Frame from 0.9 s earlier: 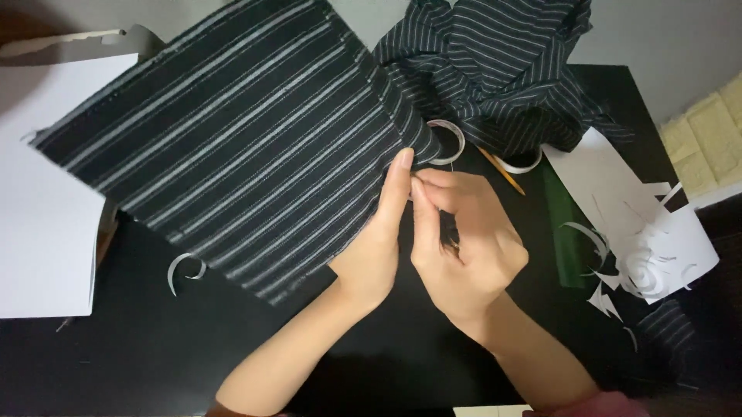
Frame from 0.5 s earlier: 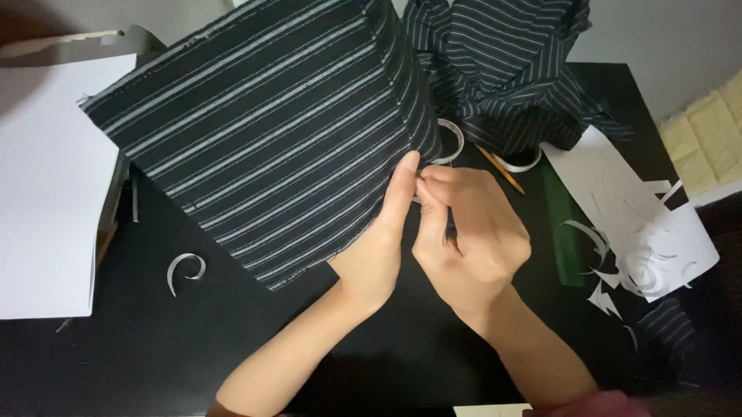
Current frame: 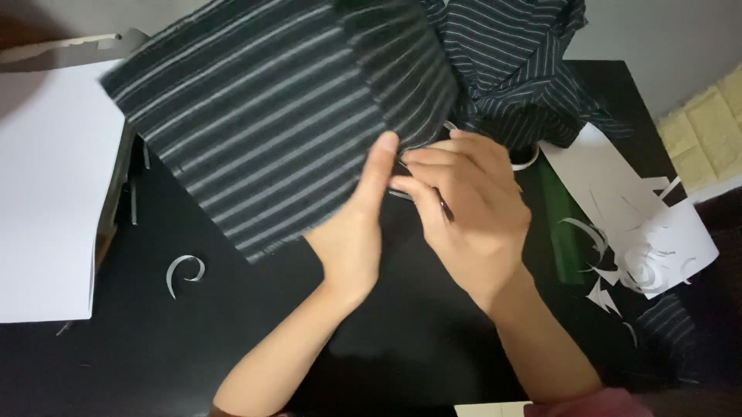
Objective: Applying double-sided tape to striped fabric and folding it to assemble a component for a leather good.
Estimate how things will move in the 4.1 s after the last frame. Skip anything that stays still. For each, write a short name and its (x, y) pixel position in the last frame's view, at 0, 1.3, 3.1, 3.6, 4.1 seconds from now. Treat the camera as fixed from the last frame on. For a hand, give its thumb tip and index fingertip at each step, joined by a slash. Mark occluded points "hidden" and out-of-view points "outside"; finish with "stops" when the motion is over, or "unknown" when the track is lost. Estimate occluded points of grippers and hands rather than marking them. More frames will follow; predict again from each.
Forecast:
black striped fabric panel: (290, 116) (319, 124) (52, 108) (73, 106) (133, 106)
left hand: (392, 138)/(374, 142) (395, 146)/(368, 142) (103, 107)/(116, 82) (102, 97)/(109, 83) (187, 96)/(207, 82)
right hand: (403, 165)/(412, 174) (409, 159)/(411, 172) (669, 106)/(659, 105) unknown

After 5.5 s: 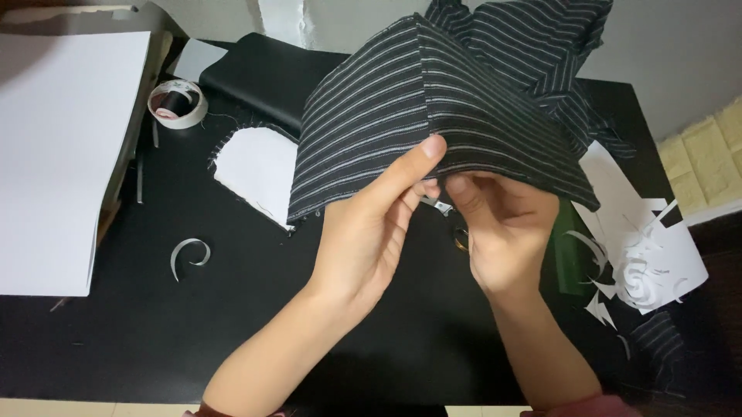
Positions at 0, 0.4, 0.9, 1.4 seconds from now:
black striped fabric panel: (429, 116) (438, 123) (436, 121) (369, 118)
left hand: (440, 149)/(433, 146) (441, 151)/(443, 148) (444, 158)/(447, 148) (439, 150)/(416, 110)
right hand: (450, 178)/(449, 166) (456, 180)/(464, 147) (460, 177)/(463, 156) (500, 167)/(509, 214)

